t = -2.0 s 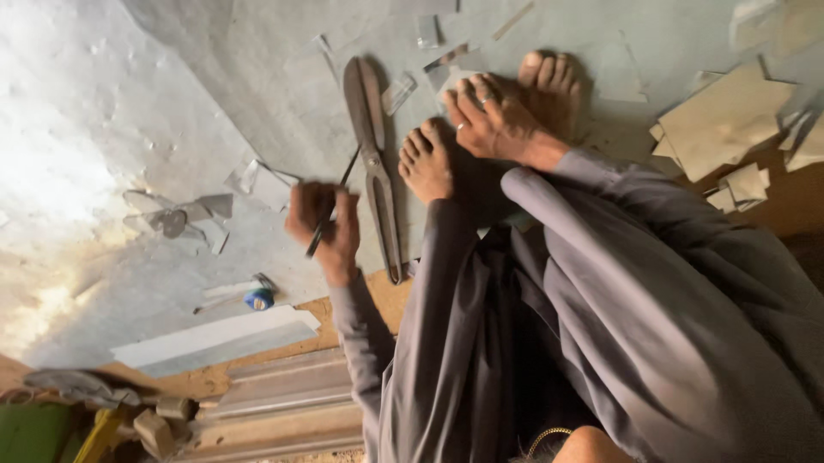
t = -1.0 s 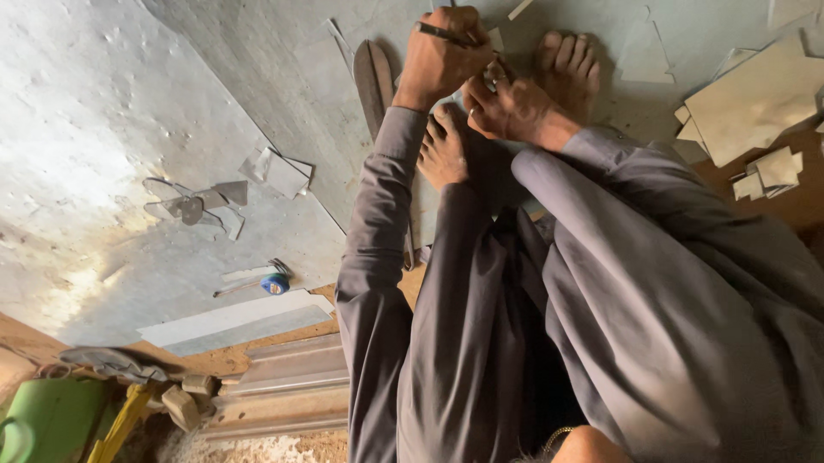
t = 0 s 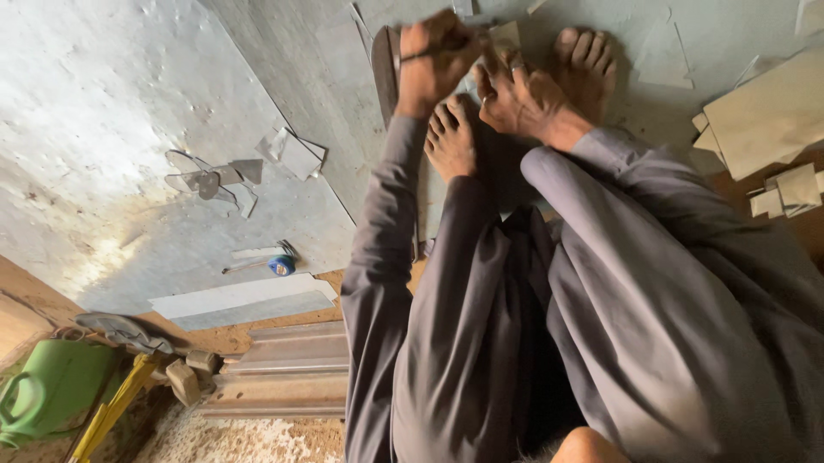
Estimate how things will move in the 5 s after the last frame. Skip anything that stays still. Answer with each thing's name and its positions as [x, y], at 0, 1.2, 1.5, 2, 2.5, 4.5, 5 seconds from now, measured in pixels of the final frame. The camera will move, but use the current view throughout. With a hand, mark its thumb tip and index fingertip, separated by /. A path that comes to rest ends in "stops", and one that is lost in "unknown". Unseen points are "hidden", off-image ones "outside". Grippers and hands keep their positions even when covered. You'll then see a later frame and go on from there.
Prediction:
thin dark metal scribe: [435, 50] [444, 116] [447, 129] [467, 127] [483, 135] [352, 130] [321, 62]
small pointed metal template: [479, 59] [479, 59] [479, 59] [479, 59] [479, 59] [484, 54] outside
left hand: [471, 35]/[464, 37] [468, 82]/[454, 90] [462, 96]/[454, 102] [475, 102]/[464, 96] [486, 117]/[477, 105] [361, 96]/[391, 104] [361, 67]/[334, 85]
right hand: [486, 92]/[488, 60] [489, 79]/[494, 51] [485, 73]/[485, 55] [485, 73]/[483, 56] [489, 71]/[476, 55] [495, 67]/[498, 11] [551, 6]/outside

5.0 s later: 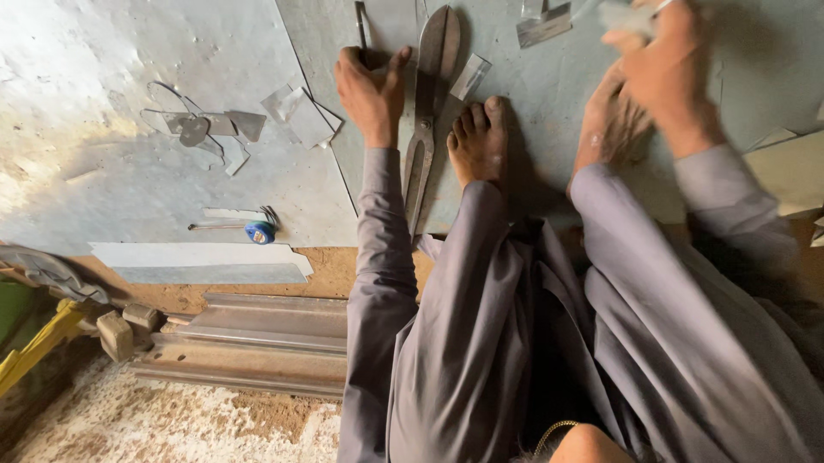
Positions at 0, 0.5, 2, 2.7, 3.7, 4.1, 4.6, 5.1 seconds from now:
thin dark metal scribe: [363, 36] [451, 50] [538, 51] [528, 61] hidden hidden hidden hidden
small pointed metal template: [627, 18] hidden [557, 64] [554, 66] [542, 69] [541, 68] [543, 69] [552, 73]
gray rectangular sheet metal piece: [390, 26] [503, 60] [557, 55] [551, 59] hidden hidden hidden hidden
left hand: [404, 52]/[370, 63] [476, 78]/[457, 72] [543, 86]/[533, 48] [544, 84]/[534, 42] [536, 85]/[537, 50] [537, 83]/[537, 46] [536, 84]/[536, 49] [542, 83]/[531, 51]

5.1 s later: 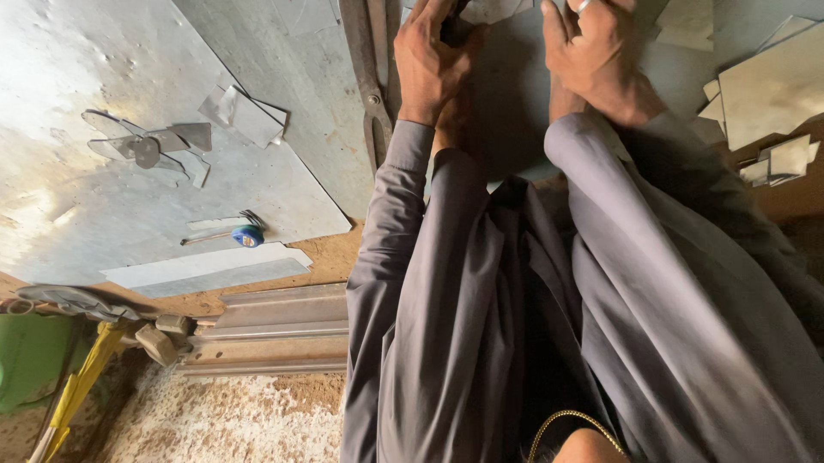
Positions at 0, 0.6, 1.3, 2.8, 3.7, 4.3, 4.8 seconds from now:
thin dark metal scribe: hidden hidden [402, 59] outside [463, 58] [460, 94] [476, 91]
small pointed metal template: [492, 9] [474, 8] outside outside hidden hidden hidden
left hand: [483, 25]/outside [472, 27]/outside [405, 26]/[408, 22] outside [494, 28]/[474, 36] [475, 65]/[463, 66] [486, 70]/[471, 63]
right hand: [545, 9]/[562, 18] [491, 26]/[493, 11] [490, 45]/[486, 12] [494, 37]/[492, 2] [497, 39]/[502, 0] [505, 22]/outside [503, 13]/outside

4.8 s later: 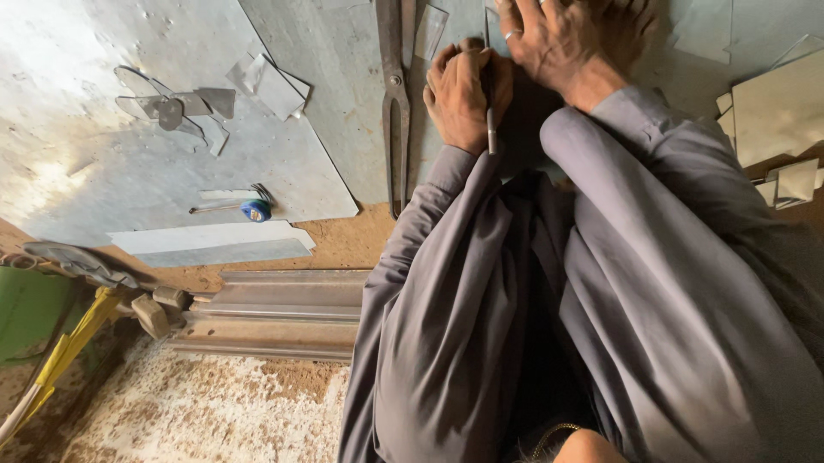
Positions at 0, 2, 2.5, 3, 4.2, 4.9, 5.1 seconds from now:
thin dark metal scribe: [489, 82] [519, 90] [514, 85] hidden [336, 113] stops
small pointed metal template: hidden hidden hidden [516, 5] [518, 53] stops
gray rectangular sheet metal piece: hidden hidden hidden outside outside [499, 47] [535, 46]
left hand: [500, 64]/[487, 56] [538, 64]/[533, 37] [528, 61]/[518, 54] [483, 74]/[469, 75] outside [484, 80]/[491, 27] [480, 64]/[474, 23]

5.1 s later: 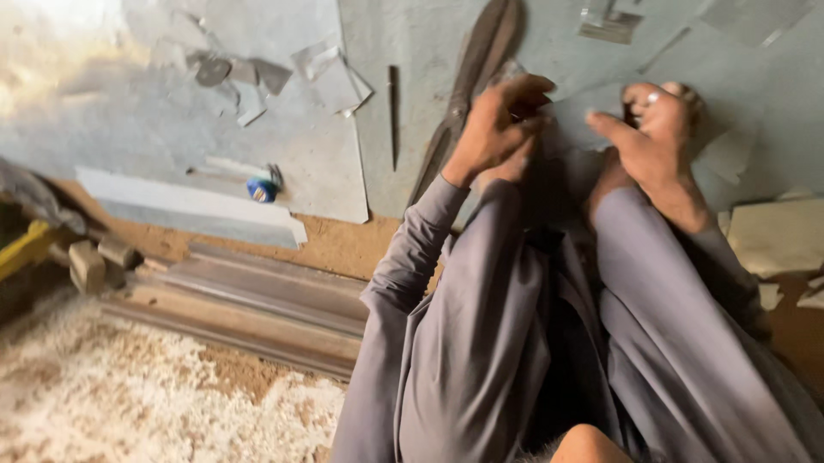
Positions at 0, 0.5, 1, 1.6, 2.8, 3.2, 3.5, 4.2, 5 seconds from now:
gray rectangular sheet metal piece: [586, 117] [621, 107] [596, 119] [571, 83] outside [823, 46] [798, 44] [740, 40] [609, 74]
small shiny sheet metal piece: [317, 63] [312, 85] [543, 132] [564, 84] hidden hidden hidden hidden hidden
small flat sheet metal rectangle: [339, 87] [339, 87] [339, 87] [339, 87] [339, 87] [339, 87] [331, 85] [315, 78] [599, 72]
left hand: [535, 119]/[538, 84] [512, 134]/[516, 102] [528, 131]/[527, 123] [538, 95]/[547, 72] [531, 116]/[525, 115] [516, 118]/[511, 119] [405, 113]/[398, 105] [501, 133]/[503, 105] [569, 83]/[571, 66]
right hand: [589, 115]/[615, 122] [632, 108]/[641, 100] [604, 118]/[616, 124] [586, 85]/[594, 64] outside outside [768, 79]/[815, 57] [723, 80]/[751, 73] [617, 78]/[636, 56]

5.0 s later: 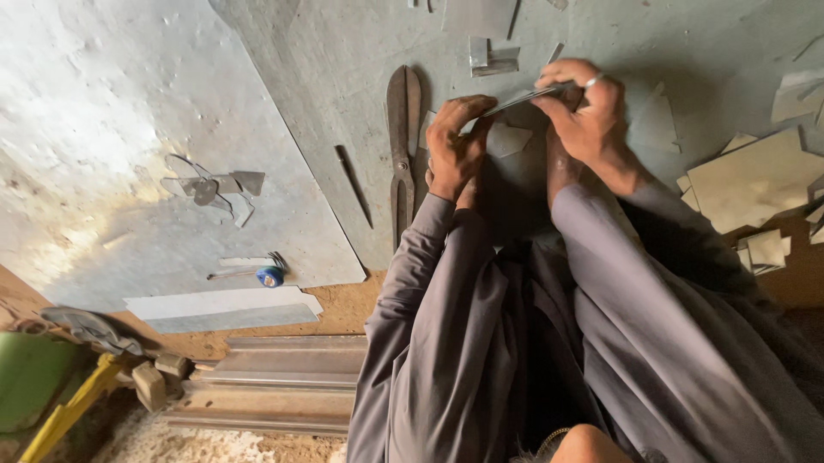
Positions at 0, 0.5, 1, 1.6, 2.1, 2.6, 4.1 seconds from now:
small pointed metal template: [510, 139] [510, 139] [510, 139] [510, 139] [510, 139] [510, 139] [363, 155]
gray rectangular sheet metal piece: [528, 98] [518, 97] [528, 95] outside [785, 9] hidden hidden
left hand: [495, 115]/[491, 101] [502, 115]/[507, 91] [500, 115]/[494, 85] [470, 151]/[464, 150] [473, 148]/[467, 148] [487, 150]/[480, 145] [360, 155]/[361, 148]
right hand: [538, 98]/[547, 76] [533, 110]/[534, 83] [548, 97]/[550, 89] [722, 37]/[731, 29] [573, 93]/[583, 87] [583, 98]/[599, 86] [595, 185]/[589, 177]

